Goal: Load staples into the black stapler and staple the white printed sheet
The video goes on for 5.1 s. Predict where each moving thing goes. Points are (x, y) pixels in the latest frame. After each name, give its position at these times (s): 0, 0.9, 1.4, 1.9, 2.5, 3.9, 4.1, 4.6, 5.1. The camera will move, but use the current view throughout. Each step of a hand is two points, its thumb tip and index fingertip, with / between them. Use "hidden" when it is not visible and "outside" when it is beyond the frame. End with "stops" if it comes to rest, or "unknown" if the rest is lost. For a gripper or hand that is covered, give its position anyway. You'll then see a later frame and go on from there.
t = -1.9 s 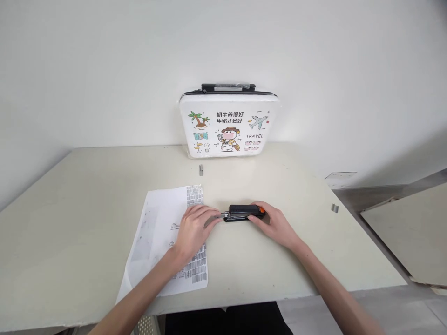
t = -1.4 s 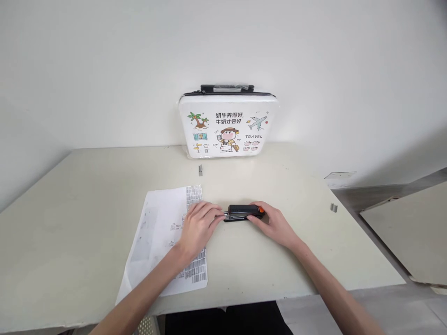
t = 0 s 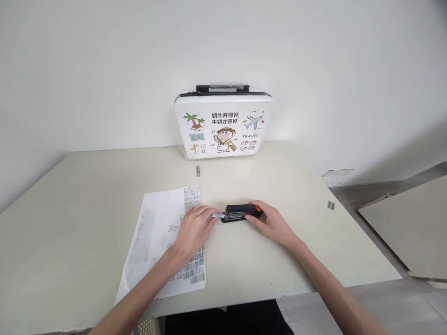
black stapler with orange button: (241, 212) (242, 219) (242, 220) (242, 222) (243, 232) (247, 252) stops
white printed sheet: (164, 240) (164, 240) (164, 240) (164, 260) (183, 244) (201, 233) (201, 232) stops
left hand: (217, 217)/(220, 215) (224, 231)/(221, 231) (226, 225)/(224, 219) (192, 330)/(195, 270) (197, 272)/(219, 255) (246, 265)/(241, 231) stops
right hand: (249, 215)/(247, 209) (249, 220)/(247, 213) (250, 220)/(248, 214) (250, 223)/(249, 217) (251, 234)/(248, 227) (239, 231)/(234, 229) (239, 231)/(233, 226) (240, 232)/(234, 226) (239, 235)/(233, 225)

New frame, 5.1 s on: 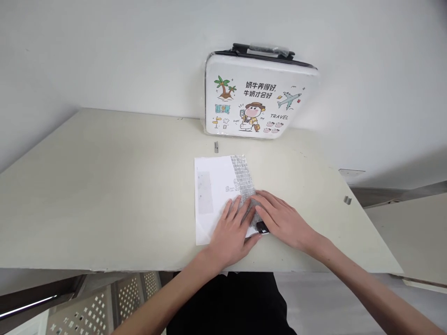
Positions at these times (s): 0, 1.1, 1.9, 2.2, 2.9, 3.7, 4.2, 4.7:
black stapler with orange button: (263, 227) (260, 228) (271, 225) (290, 227) (305, 227) (322, 218) (289, 211) (242, 188)
white printed sheet: (224, 197) (223, 197) (224, 198) (226, 198) (244, 201) (314, 181) (310, 186) (310, 186)
left hand: (262, 236)/(257, 209) (262, 236)/(256, 209) (261, 236)/(258, 209) (262, 238)/(259, 209) (219, 240)/(228, 209) (289, 202)/(289, 185) (235, 190)/(239, 191) (218, 175)/(219, 179)
right hand: (259, 208)/(250, 200) (258, 208)/(249, 198) (278, 208)/(272, 221) (307, 214)/(300, 227) (303, 231)/(302, 226) (321, 221)/(323, 216) (288, 214)/(286, 207) (240, 191)/(241, 185)

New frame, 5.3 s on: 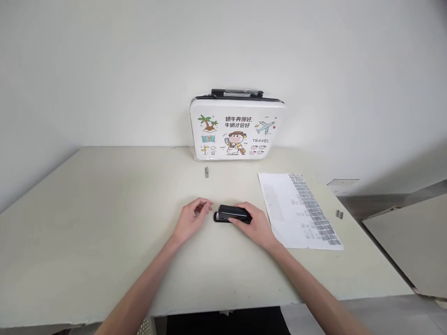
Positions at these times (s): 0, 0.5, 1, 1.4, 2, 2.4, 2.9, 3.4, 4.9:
black stapler with orange button: (233, 214) (233, 214) (232, 215) (226, 212) (230, 212) (233, 207) (234, 206) (214, 195) (194, 187)
long silver staple strip: hidden hidden hidden hidden hidden (207, 211) (203, 214) (199, 217) (340, 219)
left hand: (210, 204)/(212, 207) (206, 201)/(208, 203) (192, 192)/(200, 195) (196, 194)/(210, 199) (201, 200)/(215, 201) (205, 201)/(212, 201) (221, 218)/(224, 201) (204, 205)/(209, 205) (226, 195)/(227, 185)
right hand: (231, 218)/(233, 211) (252, 203)/(244, 200) (232, 221)/(234, 213) (240, 219)/(229, 213) (235, 223)/(221, 225) (248, 217)/(232, 214) (248, 214)/(238, 204) (219, 199)/(218, 189) (332, 218)/(333, 217)

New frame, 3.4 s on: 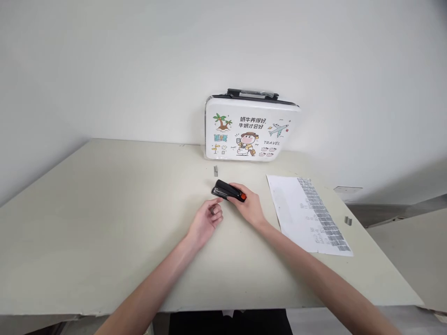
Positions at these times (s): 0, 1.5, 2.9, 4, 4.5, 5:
black stapler with orange button: (228, 192) (209, 181) stops
long silver staple strip: (213, 213) (350, 224) (359, 232) stops
left hand: (217, 201)/(221, 202) (239, 193)/(239, 183) (217, 220)/(219, 220) (214, 223)/(215, 220) stops
right hand: (230, 197)/(229, 186) (342, 223)/(342, 222) (304, 245)/(296, 240) (302, 244)/(293, 239) (305, 245)/(296, 241) (306, 245)/(296, 241)

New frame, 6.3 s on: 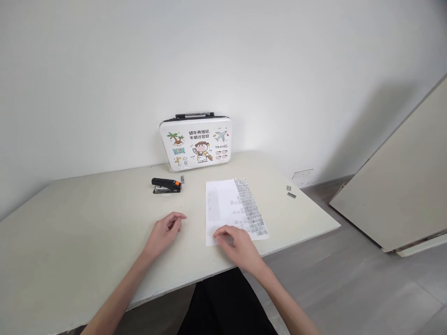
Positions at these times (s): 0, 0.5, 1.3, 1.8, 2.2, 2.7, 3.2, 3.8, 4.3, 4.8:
black stapler with orange button: (166, 186) (166, 186) (166, 186) (166, 186) (166, 186) (169, 185) (169, 193) (219, 219) (215, 230) (213, 232)
white printed sheet: (233, 210) (228, 217) (208, 233) (220, 221) (227, 215) stops
left hand: (181, 221)/(185, 222) (181, 221)/(185, 222) (175, 217)/(177, 217) (178, 219)/(181, 220) (182, 222)/(183, 221) (169, 188)/(166, 182) (168, 194)/(167, 190) (219, 220)/(218, 214) (215, 233)/(213, 224) (208, 238)/(203, 237)
right hand: (220, 237)/(214, 241) (248, 220)/(245, 208) (225, 235)/(221, 219) (240, 225)/(236, 213) (247, 223)/(245, 206) (251, 219)/(250, 204) (251, 217)/(249, 205) (252, 217)/(249, 207) (250, 216)/(246, 207) (220, 235)/(215, 224)

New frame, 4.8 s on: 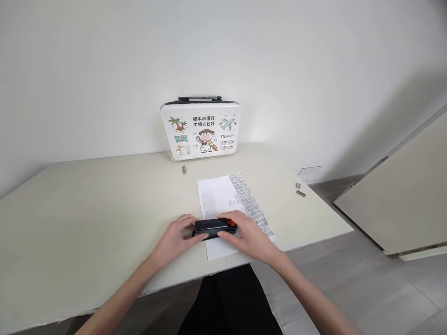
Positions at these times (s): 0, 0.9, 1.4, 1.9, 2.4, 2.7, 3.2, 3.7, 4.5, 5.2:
black stapler with orange button: (214, 228) (214, 230) (216, 227) (216, 227) (216, 227) (215, 228) (203, 235) (152, 254) (228, 201) (220, 206)
white printed sheet: (229, 209) (229, 209) (229, 209) (229, 209) (229, 209) (229, 209) (229, 209) (181, 224) (142, 231) (145, 228)
small silver staple strip: (184, 170) (184, 170) (184, 170) (184, 170) (182, 172) (169, 181) (163, 185) (145, 197) hidden hidden
left hand: (207, 234)/(202, 232) (195, 241)/(197, 226) (190, 173)/(189, 166) (184, 176)/(181, 173) (183, 173)/(179, 176) (168, 183)/(168, 186) (166, 189)/(166, 186) (153, 189)/(149, 197) (139, 210)/(123, 212) (193, 203)/(192, 197)
right hand: (221, 232)/(216, 219) (219, 233)/(217, 221) (221, 233)/(220, 222) (221, 234)/(220, 222) (221, 234)/(220, 223) (221, 234)/(220, 224) (209, 239)/(209, 229) (156, 263)/(161, 248) (230, 205)/(232, 202) (224, 208)/(222, 204)

